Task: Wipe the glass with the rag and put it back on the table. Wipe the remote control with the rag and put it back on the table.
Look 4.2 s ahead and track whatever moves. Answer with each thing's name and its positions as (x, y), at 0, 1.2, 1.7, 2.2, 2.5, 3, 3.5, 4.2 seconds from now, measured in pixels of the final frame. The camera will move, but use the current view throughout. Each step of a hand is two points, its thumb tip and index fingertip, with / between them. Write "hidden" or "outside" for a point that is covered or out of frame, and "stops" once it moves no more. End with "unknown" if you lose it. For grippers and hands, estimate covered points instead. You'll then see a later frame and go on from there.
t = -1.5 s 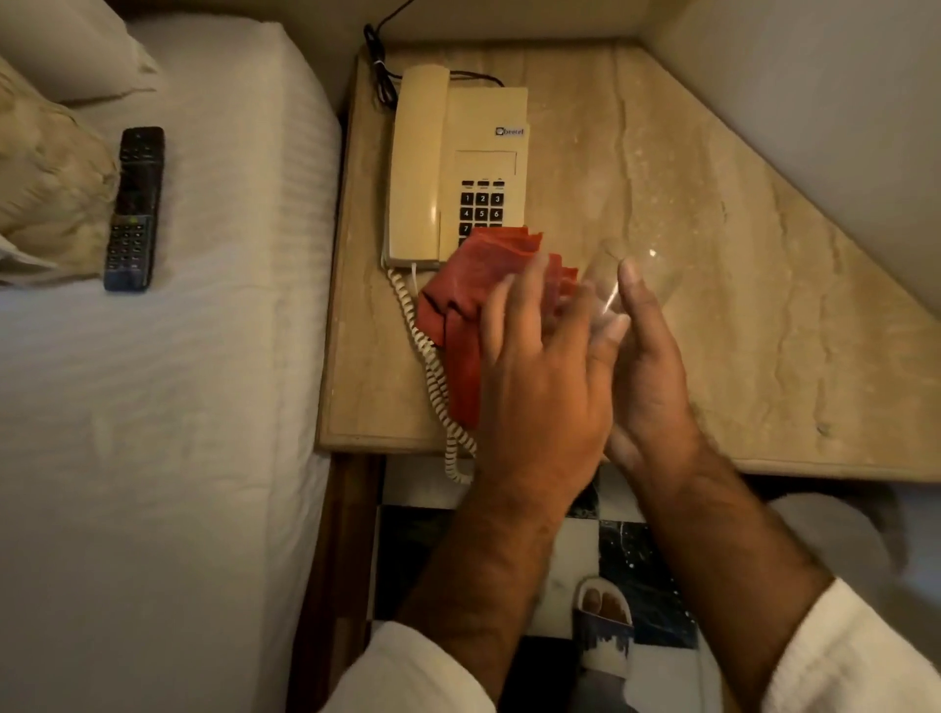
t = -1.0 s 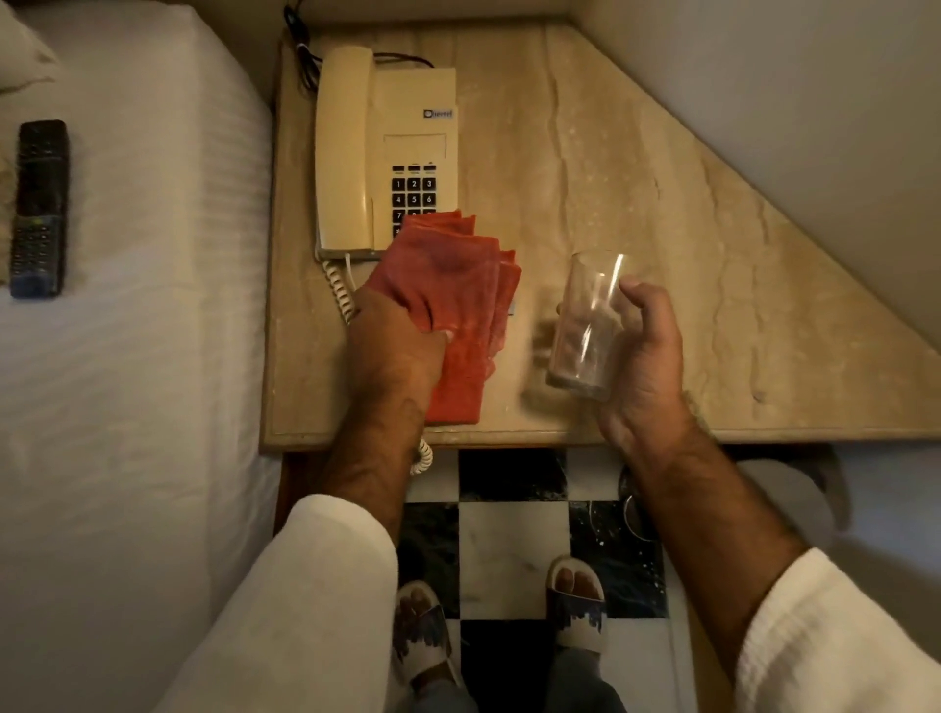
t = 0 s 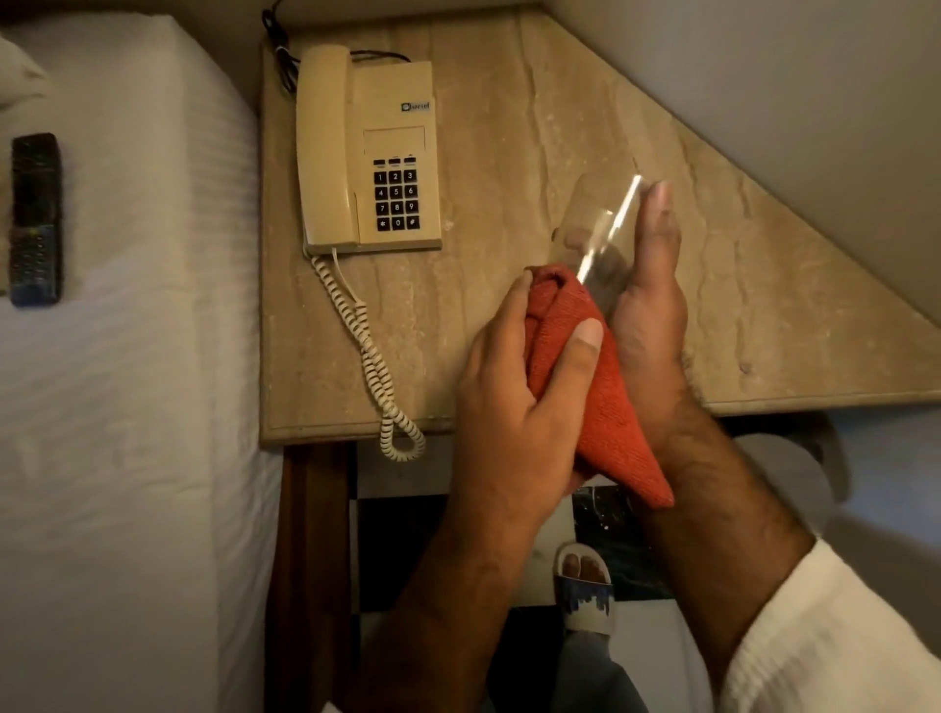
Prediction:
clear drinking glass: (600, 243) (529, 334) (534, 278) (474, 124) (467, 139) (467, 154) stops
red rag: (595, 390) (482, 383) (483, 371) (443, 325) stops
left hand: (595, 323)/(545, 262) (490, 302)/(530, 314) (451, 297)/(468, 335) (474, 319)/(446, 288) (474, 319)/(444, 286) (472, 318)/(443, 285) (474, 318)/(446, 284) (87, 252)/outside
right hand: (649, 204)/(613, 207) (493, 293)/(513, 240) (499, 225)/(541, 201) (433, 147)/(485, 78) (431, 164)/(475, 95) (428, 183)/(473, 112) (519, 312)/(555, 253) (521, 316)/(556, 257)

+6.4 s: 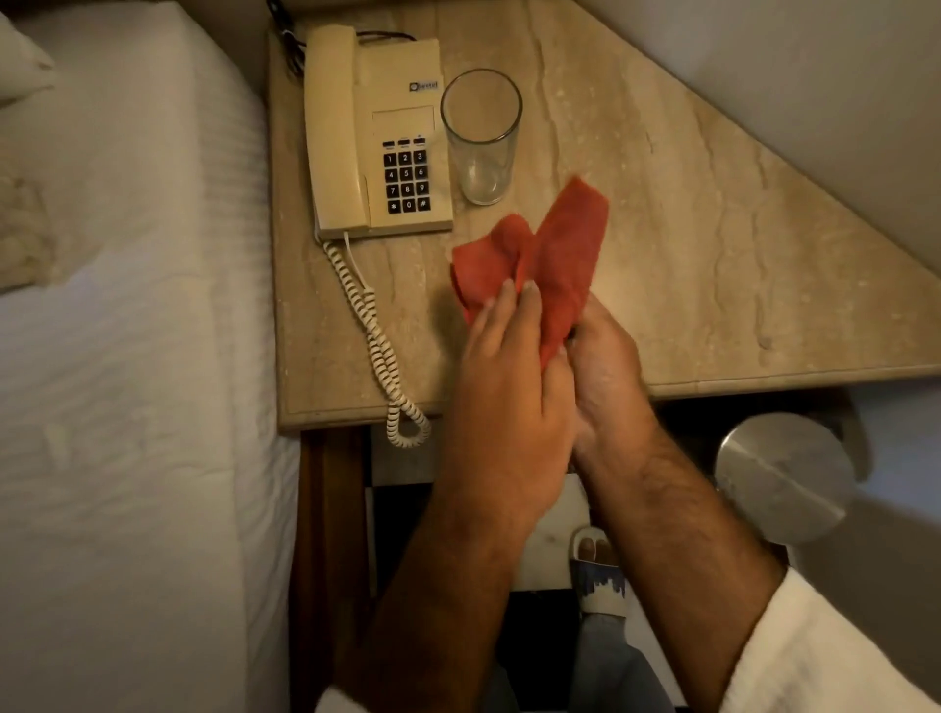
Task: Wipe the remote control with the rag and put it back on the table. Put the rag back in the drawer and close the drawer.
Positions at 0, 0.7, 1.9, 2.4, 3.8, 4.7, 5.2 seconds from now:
red rag: (537, 265) (548, 321) (372, 239) (421, 255) (423, 274) (417, 252) (417, 265)
black remote control: hidden (548, 274) (531, 286) (513, 289) (522, 289) stops
wooden drawer: hidden hidden hidden hidden (475, 450) (474, 477) (474, 477)
left hand: (552, 337)/(527, 272) (546, 371)/(546, 308) (383, 274)/(368, 228) (472, 310)/(433, 252) (485, 456)/(462, 430) (469, 346)/(461, 308) (383, 308)/(374, 283)
right hand: (553, 284)/(539, 266) (561, 291)/(533, 306) (535, 231)/(519, 262) (517, 237)/(538, 226) (577, 251)/(610, 197) stops

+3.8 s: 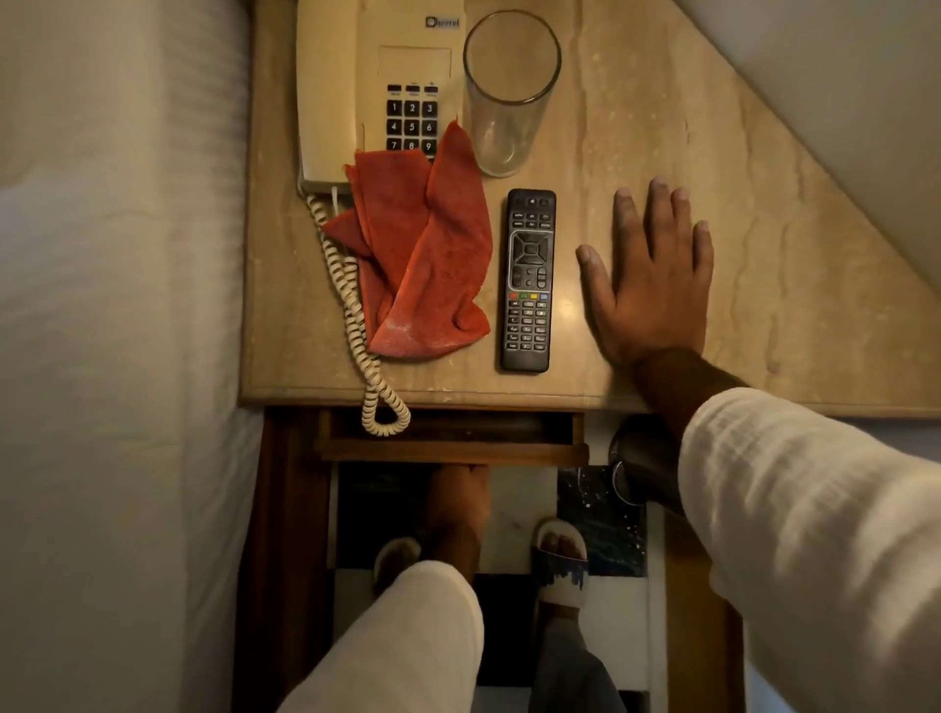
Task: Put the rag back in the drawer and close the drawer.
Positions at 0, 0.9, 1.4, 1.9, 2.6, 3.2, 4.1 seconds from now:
red rag: (419, 247) (416, 222) (419, 242) (487, 528) (479, 460) (467, 453) hidden
wooden drawer: (453, 438) (453, 479) (453, 479) (453, 479) (453, 479) (453, 479) (461, 418)
left hand: (463, 447)/(442, 416) (463, 335)/(459, 291) (374, 293)/(366, 260) (468, 523)/(503, 468) (440, 427)/(461, 425) (400, 445)/(389, 423) (332, 404)/(400, 402)

